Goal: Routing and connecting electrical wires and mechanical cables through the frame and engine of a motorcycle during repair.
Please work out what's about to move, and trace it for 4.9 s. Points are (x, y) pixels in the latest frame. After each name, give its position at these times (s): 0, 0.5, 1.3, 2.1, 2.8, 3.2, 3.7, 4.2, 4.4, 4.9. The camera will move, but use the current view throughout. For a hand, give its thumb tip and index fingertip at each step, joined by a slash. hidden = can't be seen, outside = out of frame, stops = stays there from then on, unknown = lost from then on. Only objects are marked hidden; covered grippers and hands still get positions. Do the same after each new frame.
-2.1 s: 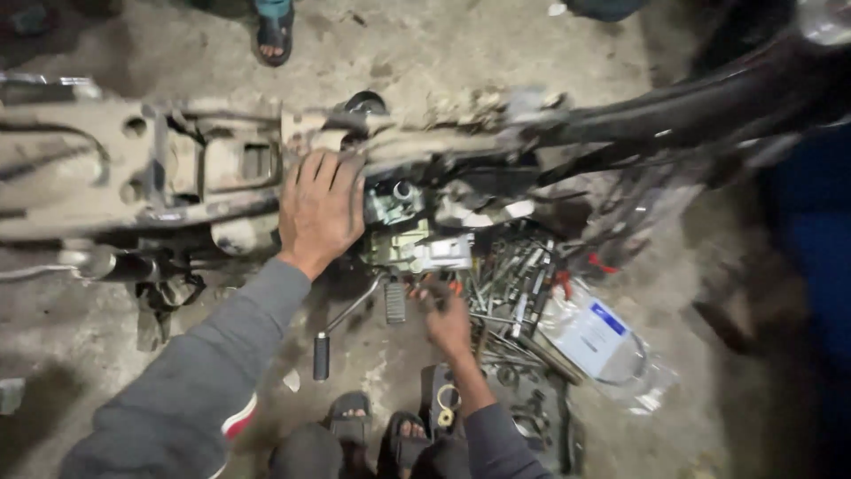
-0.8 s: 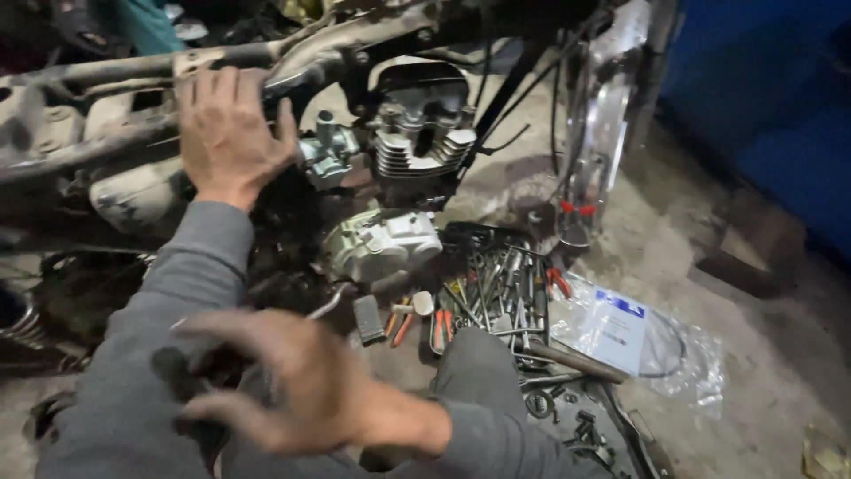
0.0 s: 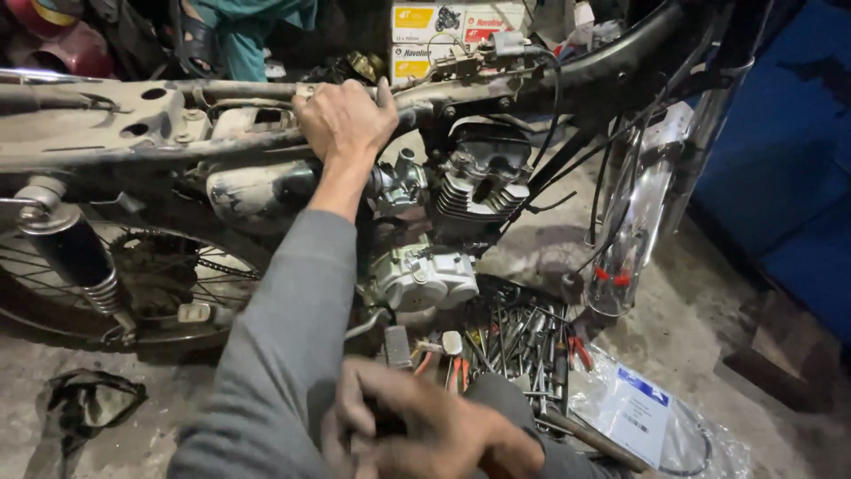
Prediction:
black spark plug wire: (555, 117) (555, 117) (555, 117) (565, 114) (537, 131) (531, 123) (514, 111) (489, 95) (491, 86) (482, 92)
left hand: (385, 78)/(355, 114) (390, 184)/(393, 144) (406, 279)/(417, 241) (406, 283)/(408, 244) (403, 280)/(402, 248) (397, 268)/(403, 252) (476, 155)/(470, 45) (466, 130)/(468, 48) (464, 123)/(459, 66) (455, 114)/(446, 116)
right hand: (425, 453)/(371, 420) (425, 265)/(408, 235) (424, 261)/(420, 243) (521, 205)/(522, 191) (482, 246)/(474, 238) (445, 217)/(431, 217) (399, 198)/(405, 200) (525, 105)/(527, 83) (527, 85)/(534, 70) (545, 92)/(545, 71)

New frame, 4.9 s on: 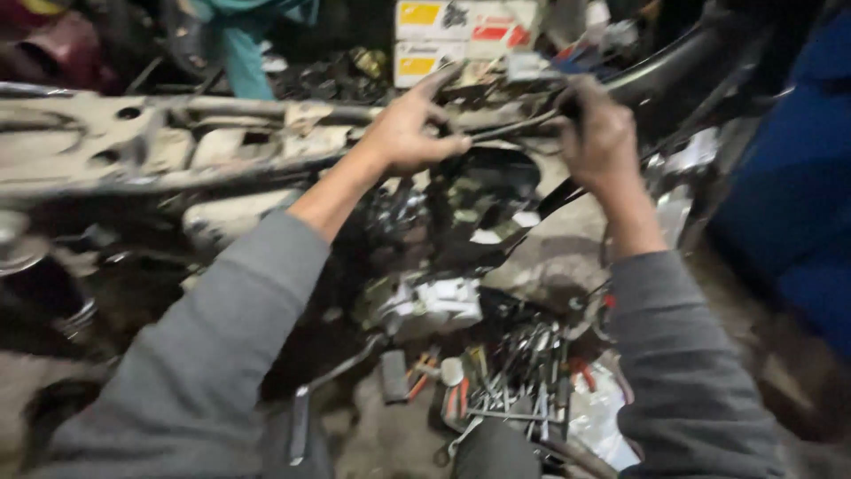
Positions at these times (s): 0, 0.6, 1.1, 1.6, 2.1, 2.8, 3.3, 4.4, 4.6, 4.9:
black spark plug wire: (499, 130) (504, 133) (507, 134) (524, 143) (534, 151) (516, 165) (512, 166) (501, 101) stops
left hand: (465, 142)/(455, 142) (466, 148)/(456, 153) (467, 148)/(456, 152) (474, 181)/(471, 165) (470, 187)/(475, 170) (423, 148)/(477, 130) (407, 137)/(462, 90) (449, 129)/(471, 103) (444, 127)/(468, 99) (444, 122)/(459, 101)
right hand: (566, 120)/(568, 97) (551, 120)/(561, 104) (545, 122)/(559, 105) (578, 113)/(593, 83) (571, 115)/(587, 87) (555, 129)/(545, 94) (548, 143)/(558, 97) (554, 92)/(567, 85) (570, 95)/(566, 87) (575, 102)/(568, 86)

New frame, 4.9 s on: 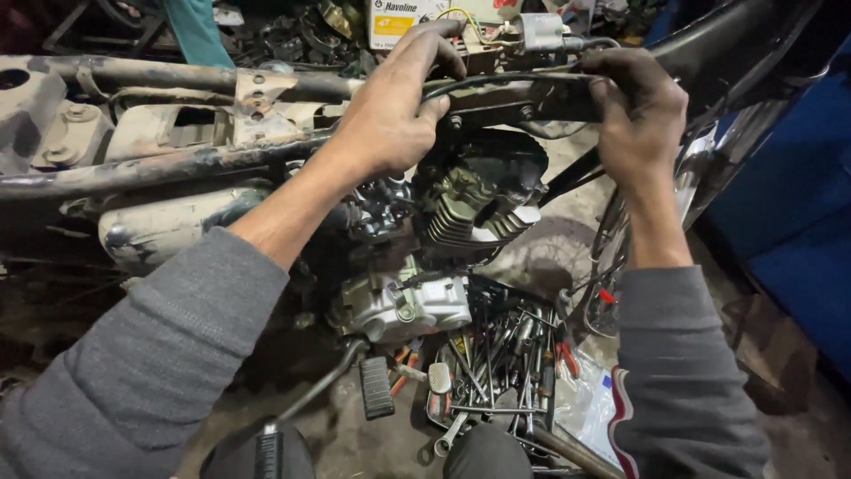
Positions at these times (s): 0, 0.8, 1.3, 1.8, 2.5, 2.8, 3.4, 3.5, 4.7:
black spark plug wire: (512, 76) (539, 141) (559, 149) (543, 168) (512, 137) (516, 133) (514, 129) (517, 133) (511, 144)
left hand: (440, 105)/(460, 78) (444, 112)/(453, 73) (408, 107)/(449, 76) (426, 110)/(443, 67) (439, 111)/(452, 71) (444, 183)/(479, 86) (444, 182)/(473, 86) (445, 180)/(472, 83) (411, 164)/(473, 74)
right hand: (600, 83)/(595, 63) (595, 49)/(590, 28) (601, 55)/(589, 30) (593, 106)/(616, 47) (427, 240)/(450, 195) (417, 243)/(440, 199) (459, 269)/(467, 262) (456, 263)/(470, 264) (438, 258)/(449, 263)

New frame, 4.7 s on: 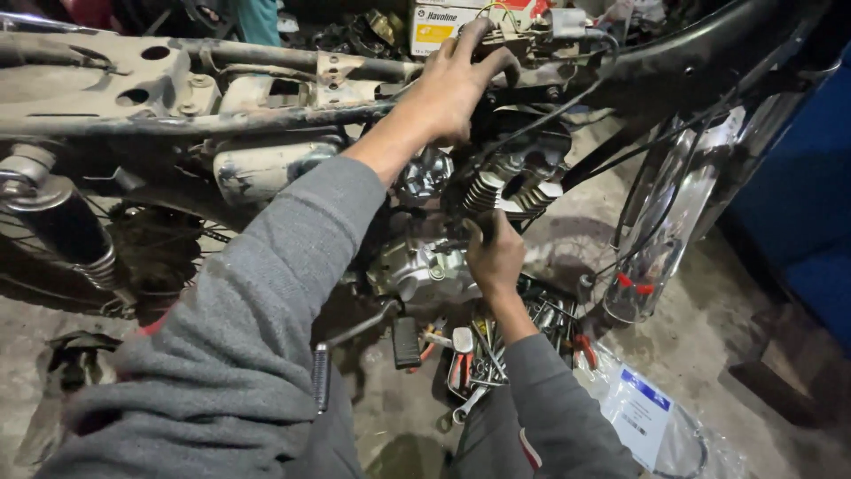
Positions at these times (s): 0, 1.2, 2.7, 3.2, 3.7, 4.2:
throttle cable with metal slide and spring: (675, 180) (675, 180) hidden (668, 190) (669, 134) (647, 141)
left hand: (452, 131)/(509, 56) (438, 74)/outside (443, 61)/(474, 15) (446, 57)/(471, 15) (450, 56)/(472, 11) (453, 64)/(476, 16)
right hand: (468, 219)/(478, 224) (561, 129)/(562, 113) (541, 104)/(580, 33) (666, 306)/(660, 288) (618, 186)/(628, 183) (507, 218)/(499, 210)

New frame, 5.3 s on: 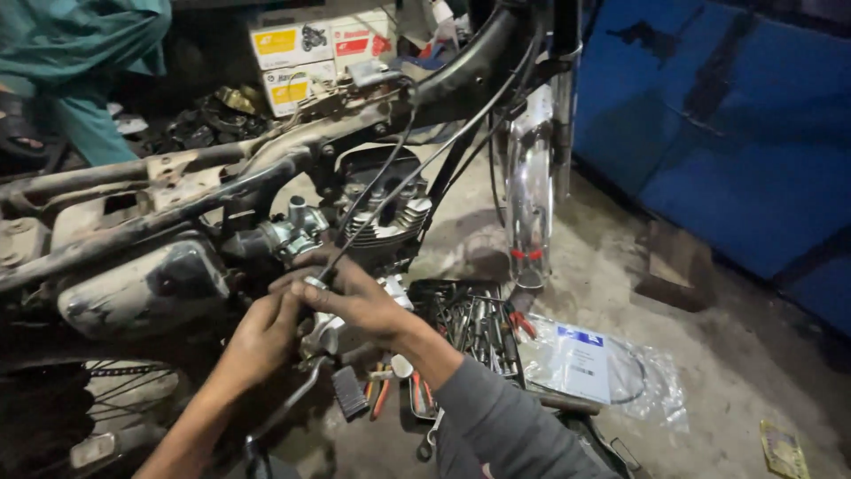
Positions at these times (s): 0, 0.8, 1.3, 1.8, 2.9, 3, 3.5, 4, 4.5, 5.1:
throttle cable with metal slide and spring: (432, 157) (444, 170) (429, 196) (426, 190) (423, 209) (429, 211) (429, 218) (419, 204) (428, 163) (422, 173)
left hand: (318, 280)/(326, 308) (302, 293)/(310, 278) (321, 342)/(296, 331) (308, 333)/(312, 317) (274, 323)/(265, 303) (287, 331)/(269, 301) (305, 306)/(303, 317) (299, 329)/(283, 322) (126, 172)/(113, 170) (132, 173)/(124, 169)
right hand: (301, 283)/(293, 262) (350, 246)/(351, 259) (307, 308)/(304, 285) (299, 328)/(304, 297) (299, 296)/(301, 276) (307, 292)/(307, 274) (307, 302)/(310, 282) (305, 314)/(316, 279) (287, 179)/(300, 159) (285, 196)/(290, 177)

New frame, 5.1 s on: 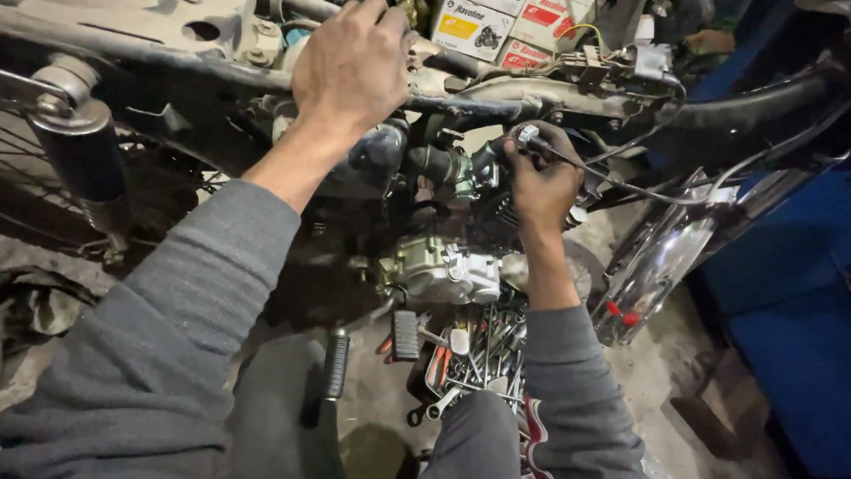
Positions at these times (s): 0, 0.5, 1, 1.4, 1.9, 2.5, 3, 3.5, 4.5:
throttle cable with metal slide and spring: (672, 201) (669, 210) (665, 212) (663, 212) (661, 217) (659, 213) (668, 210) (675, 222) (687, 205)
left hand: (404, 40)/(398, 32) (409, 46)/(398, 41) (401, 50)/(397, 38) (392, 48)/(396, 41) (399, 51)/(400, 40) (393, 51)/(400, 39) (435, 51)/(429, 42) (493, 151)/(493, 131) (486, 160)/(490, 137)
right hand: (508, 141)/(527, 127) (493, 149)/(513, 135) (499, 155)/(508, 133) (499, 153)/(516, 127) (498, 163)/(519, 133) (499, 158)/(516, 132) (502, 150)/(518, 133) (508, 165)/(528, 137) (531, 144)/(534, 127)

